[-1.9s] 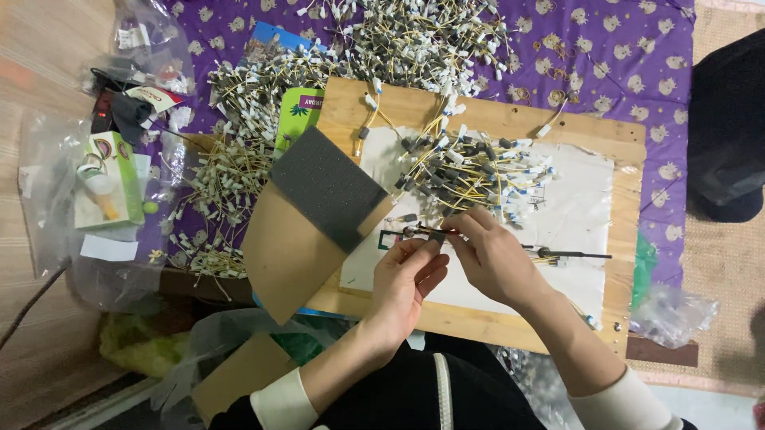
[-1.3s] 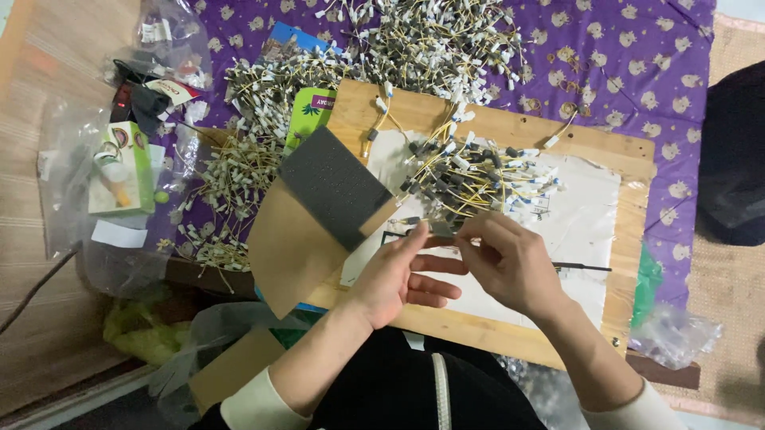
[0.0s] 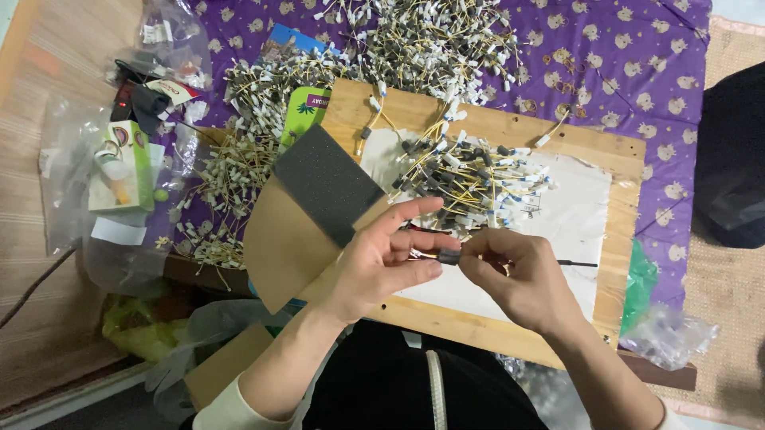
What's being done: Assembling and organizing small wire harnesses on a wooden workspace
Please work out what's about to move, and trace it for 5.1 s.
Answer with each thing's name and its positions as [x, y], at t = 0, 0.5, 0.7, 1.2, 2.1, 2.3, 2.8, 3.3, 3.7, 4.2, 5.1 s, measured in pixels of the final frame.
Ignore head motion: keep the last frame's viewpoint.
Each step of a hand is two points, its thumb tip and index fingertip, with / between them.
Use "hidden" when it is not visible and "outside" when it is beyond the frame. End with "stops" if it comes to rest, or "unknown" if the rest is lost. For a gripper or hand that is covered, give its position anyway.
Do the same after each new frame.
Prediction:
yellow wire harness with white connectors: [457, 257] [424, 180] hidden hidden hidden hidden hidden hidden hidden hidden hidden
yellow wire harness with white connectors: hidden hidden hidden [472, 250] [436, 235] [435, 230] [436, 231] [437, 231] [435, 231] [444, 245] [444, 260]
small gray foam strip: hidden hidden hidden hidden [392, 250] [406, 245] [424, 236] [427, 232] [420, 227] [429, 248] [433, 259]
left hand: [438, 273]/[438, 206] [430, 187]/[430, 171] [387, 185]/[398, 164] [335, 258]/[340, 252] [389, 256]/[386, 238] [402, 253]/[397, 245] [420, 246]/[414, 244] [431, 228]/[417, 241] [402, 225]/[433, 238] [422, 235]/[440, 231] [444, 276]/[453, 220]
right hand: [465, 261]/[460, 265] [487, 207]/[485, 183] [476, 261]/[470, 250] [468, 268]/[469, 264] [421, 227]/[422, 225] [435, 235]/[434, 222] [437, 239]/[437, 223] [440, 238]/[435, 226] [436, 227]/[439, 226] [445, 248]/[445, 245] [448, 262]/[461, 274]

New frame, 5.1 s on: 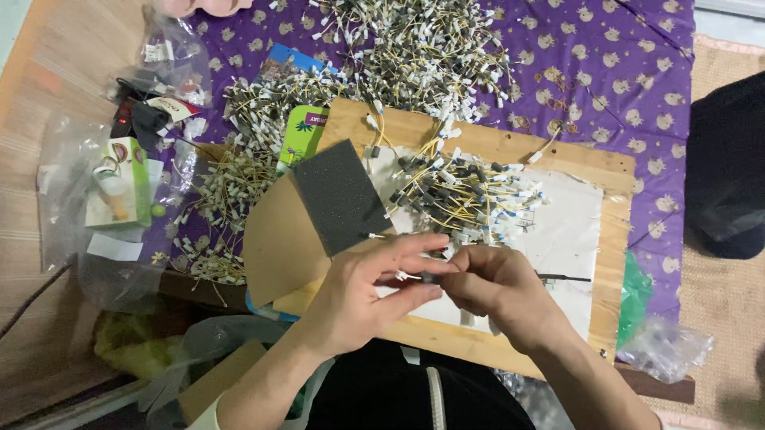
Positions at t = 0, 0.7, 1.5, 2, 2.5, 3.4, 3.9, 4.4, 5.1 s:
gray foam sheet on brown backing paper: [313, 225] [316, 220] [308, 282] [310, 282] [302, 280] [303, 274] stops
yellow wire harness with white connectors: hidden hidden [476, 282] [482, 291] [424, 248] [433, 250] [429, 249] [435, 250] [438, 264]
small gray foam strip: hidden hidden hidden hidden hidden [391, 248] [419, 252] [424, 249] [426, 262]
left hand: [440, 295]/[448, 240] [369, 227]/[387, 214] [352, 222]/[367, 201] [352, 226]/[347, 215] [351, 230]/[351, 218] [391, 262]/[375, 244] [422, 260]/[418, 261] [419, 261]/[427, 283] [435, 282]/[432, 242]
right hand: [444, 279]/[457, 291] [468, 278]/[464, 261] [496, 297]/[479, 292] [485, 305]/[478, 305] [422, 248]/[421, 244] [437, 259]/[433, 250] [434, 260]/[431, 249] [435, 251]/[434, 244] [448, 272]/[445, 268]

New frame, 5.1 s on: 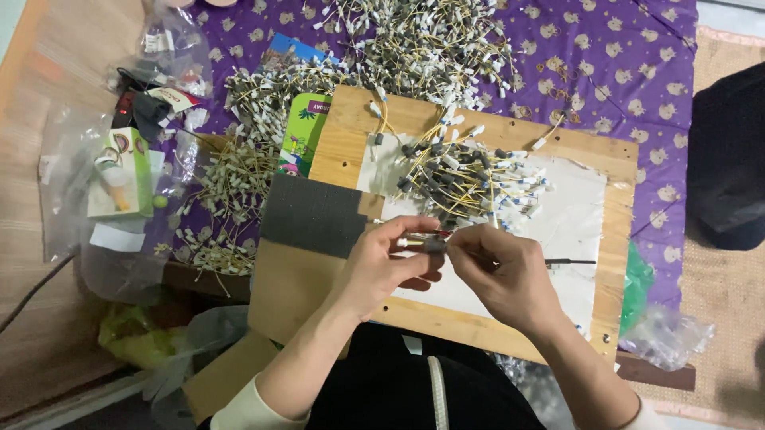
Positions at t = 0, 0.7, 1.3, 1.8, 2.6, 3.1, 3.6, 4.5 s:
yellow wire harness with white connectors: [446, 245] [423, 265] [450, 203] hidden hidden hidden hidden hidden
yellow wire harness with white connectors: hidden hidden hidden hidden [466, 247] [462, 259] [435, 229] [442, 232]
small gray foam strip: [434, 244] [414, 263] hidden hidden hidden hidden hidden hidden
small gray foam strip: hidden hidden hidden hidden hidden [359, 225] [367, 221] [426, 237]
left hand: [443, 263]/[439, 224] [411, 276]/[426, 214] [430, 219]/[431, 178] [356, 253]/[366, 226] [354, 248]/[344, 228] [358, 231]/[349, 222] [369, 227]/[356, 203] [430, 234]/[421, 239]
right hand: [456, 253]/[453, 249] [430, 272]/[431, 277] [473, 200]/[469, 198] [471, 272]/[467, 260] [459, 264]/[464, 264] [458, 266]/[447, 257] [439, 237]/[431, 226] [446, 239]/[437, 226]

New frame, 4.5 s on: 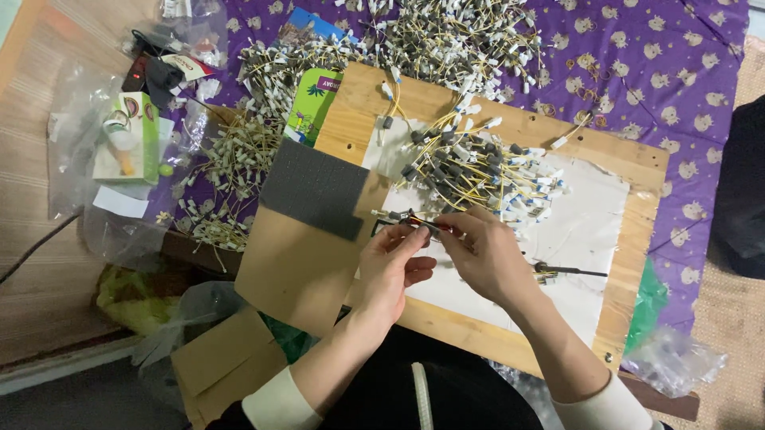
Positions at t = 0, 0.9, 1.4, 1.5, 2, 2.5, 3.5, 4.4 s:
yellow wire harness with white connectors: [440, 228] [445, 256] [439, 264] [440, 267] [448, 293] [443, 276] hidden hidden
yellow wire harness with white connectors: hidden hidden hidden hidden hidden hidden [443, 296] [448, 236]
small gray foam strip: [423, 232] [428, 254] [426, 255] [423, 258] [422, 281] hidden hidden hidden
left hand: [427, 229]/[417, 234] [418, 232]/[439, 239] [412, 243]/[431, 226] [403, 234]/[423, 222] [425, 295]/[445, 242] [434, 277]/[452, 256] [347, 248]/[354, 233] [418, 247]/[414, 240]
right hand: [443, 236]/[436, 221] [443, 258]/[445, 248] [440, 276]/[440, 269] [441, 277]/[440, 269] [436, 281]/[438, 289] [436, 252]/[439, 276] [434, 289]/[429, 258] [439, 238]/[435, 224]

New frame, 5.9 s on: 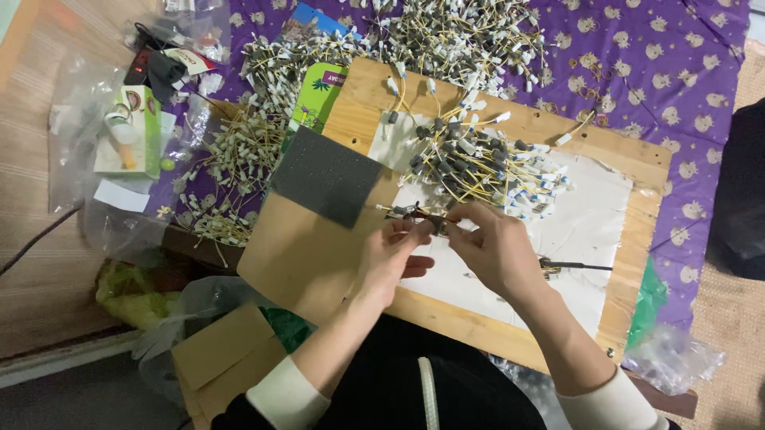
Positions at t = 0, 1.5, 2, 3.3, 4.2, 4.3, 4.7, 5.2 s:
yellow wire harness with white connectors: [452, 225] [457, 264] [441, 129] hidden hidden hidden hidden hidden
yellow wire harness with white connectors: hidden hidden hidden [479, 244] [440, 218] [447, 219] stops
small gray foam strip: [435, 223] [443, 262] hidden hidden hidden hidden hidden hidden
small gray foam strip: hidden hidden hidden [352, 180] [380, 208] [389, 217] [430, 227] [433, 225]
left hand: [433, 222]/[420, 227] [447, 282]/[453, 225] [437, 147]/[441, 130] [362, 193]/[342, 173] [377, 220]/[360, 214] [387, 227]/[371, 218] [427, 236]/[421, 233] [431, 234]/[426, 236]
right hand: [446, 232]/[449, 217] [455, 261]/[455, 276] [520, 248]/[517, 232] [477, 252]/[474, 247] [428, 222]/[431, 212] [440, 229]/[441, 215] stops

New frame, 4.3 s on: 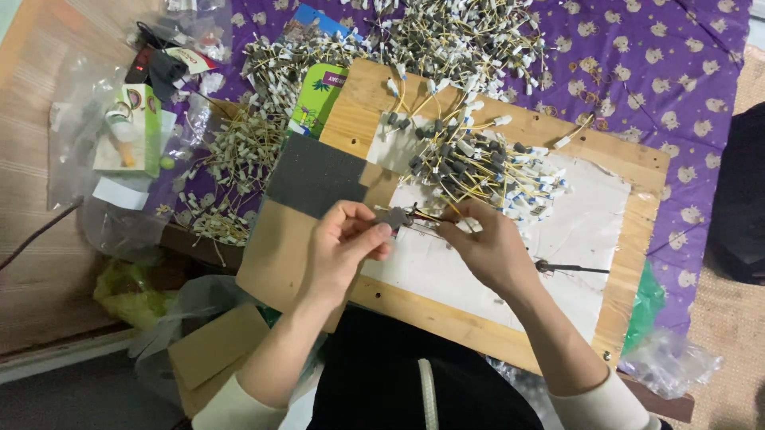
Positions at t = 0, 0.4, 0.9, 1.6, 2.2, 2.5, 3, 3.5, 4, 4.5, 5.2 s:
yellow wire harness with white connectors: [449, 220] [453, 218] [455, 219] [455, 220] [457, 216] [469, 226] [458, 244] [464, 257] [420, 141] hidden hidden
small gray foam strip: [392, 217] [433, 228] [435, 226] [438, 225] [433, 209] [444, 235] [435, 235] [440, 261] hidden hidden hidden
left hand: [389, 228]/[374, 219] [429, 237]/[423, 234] [433, 235]/[429, 237] [440, 222]/[428, 230] [414, 207]/[443, 221] [439, 223]/[452, 218] [412, 216]/[428, 199] [447, 274]/[465, 222] [407, 141]/[415, 118] [350, 185]/[359, 172] [391, 228]/[379, 225]
right hand: [442, 231]/[444, 217] [442, 226]/[446, 215] [445, 228]/[447, 217] [447, 232]/[445, 218] [448, 222]/[452, 221] [458, 238]/[465, 236] [452, 254]/[458, 253] [451, 265]/[462, 273] [498, 219]/[502, 193] [428, 220]/[427, 217] [449, 233]/[446, 219]

